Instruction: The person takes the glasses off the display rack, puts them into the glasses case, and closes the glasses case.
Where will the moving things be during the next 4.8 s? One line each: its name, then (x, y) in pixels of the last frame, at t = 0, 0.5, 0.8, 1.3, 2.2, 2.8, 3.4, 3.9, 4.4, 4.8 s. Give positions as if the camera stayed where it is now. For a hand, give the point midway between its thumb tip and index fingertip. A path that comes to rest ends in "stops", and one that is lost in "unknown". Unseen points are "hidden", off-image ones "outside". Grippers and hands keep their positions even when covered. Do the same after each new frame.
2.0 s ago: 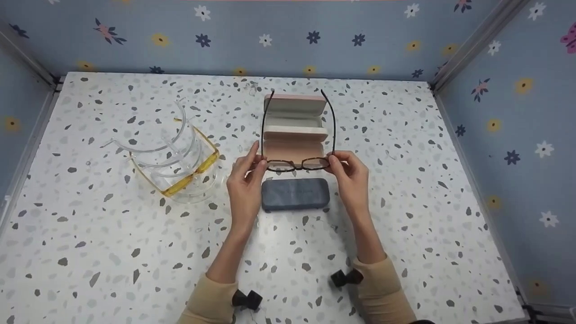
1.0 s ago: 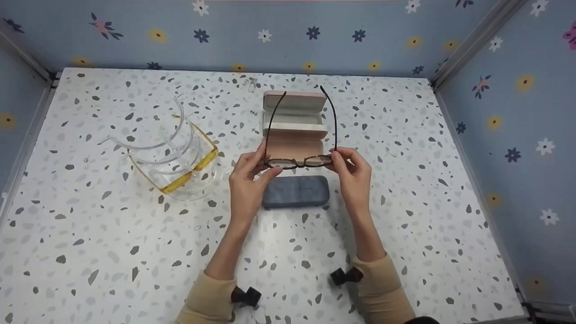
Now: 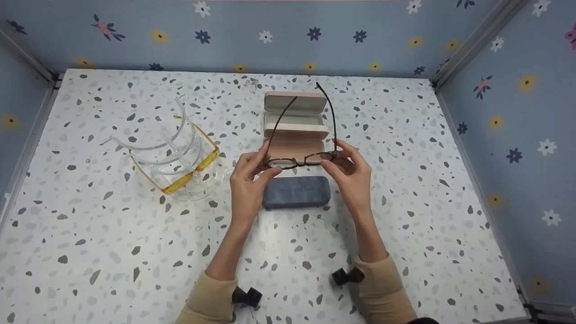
left hand: (267, 152) (270, 153) (272, 154) (274, 155) (276, 158) stops

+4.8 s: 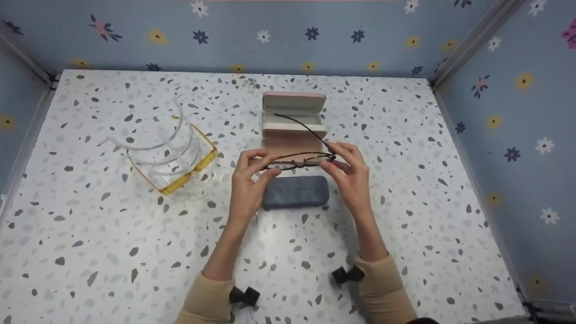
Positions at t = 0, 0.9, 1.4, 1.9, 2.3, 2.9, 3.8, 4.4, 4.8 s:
dark-framed glasses: (300, 164) (299, 164) (298, 165) (304, 165) (299, 165) (297, 160) (296, 144) stops
left hand: (275, 159) (272, 158) (269, 159) (271, 159) (266, 158) (263, 151) (265, 139) stops
right hand: (317, 149) (315, 152) (314, 156) (318, 153) (315, 155) (314, 152) (312, 138) stops

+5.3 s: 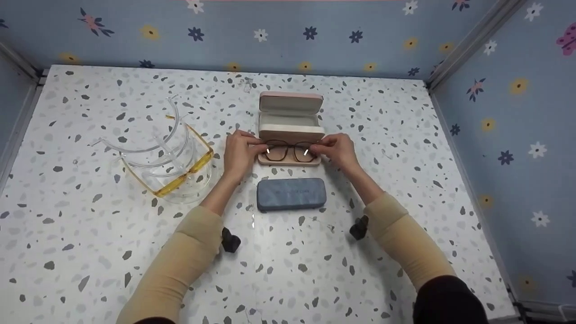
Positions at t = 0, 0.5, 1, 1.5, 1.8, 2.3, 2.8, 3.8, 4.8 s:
left hand: (260, 141) (258, 141) (254, 127) (257, 126) (258, 125) (261, 129) (261, 131) (258, 136) (259, 146)
right hand: (306, 144) (309, 142) (314, 134) (311, 131) (309, 130) (308, 133) (309, 135) (306, 140) (305, 150)

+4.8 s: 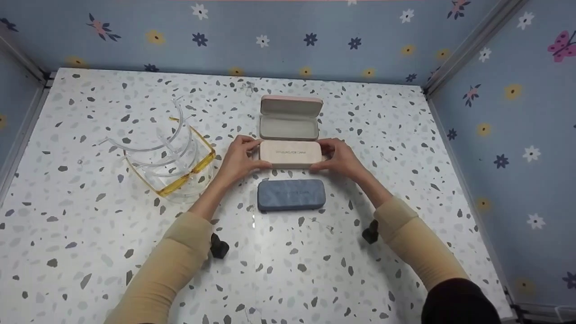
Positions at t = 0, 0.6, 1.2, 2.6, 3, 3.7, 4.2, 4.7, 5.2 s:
left hand: (260, 148) (260, 152) (256, 151) (198, 178) (166, 182) (134, 182) (148, 188) (152, 185) (166, 193)
right hand: (304, 152) (304, 157) (307, 146) (261, 131) (238, 135) (211, 140) stops

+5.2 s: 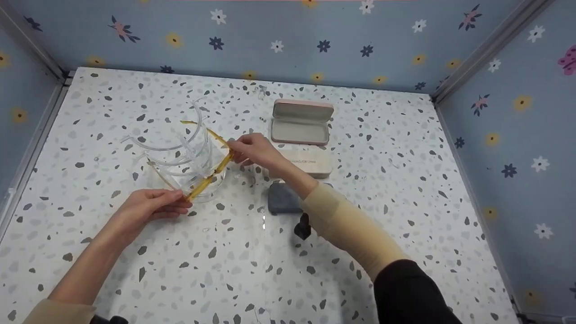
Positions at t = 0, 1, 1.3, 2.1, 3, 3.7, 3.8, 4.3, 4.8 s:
yellow-framed glasses: (213, 175) (253, 180) (265, 177) (291, 172) (302, 161) (308, 164) stops
left hand: (181, 192) (227, 200) (240, 198) (261, 183) (266, 152) (270, 150) (270, 151) (275, 153) (275, 152)
right hand: (223, 145) (255, 146) (265, 144) (302, 142) (325, 146) (333, 152) stops

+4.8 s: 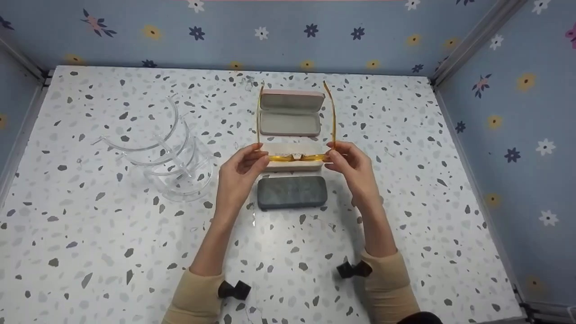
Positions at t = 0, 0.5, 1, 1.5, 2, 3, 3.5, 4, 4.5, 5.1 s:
left hand: (259, 147) (258, 147) (259, 147) (259, 148) (261, 149) (264, 153) (266, 153) (268, 154) (269, 156) (271, 159)

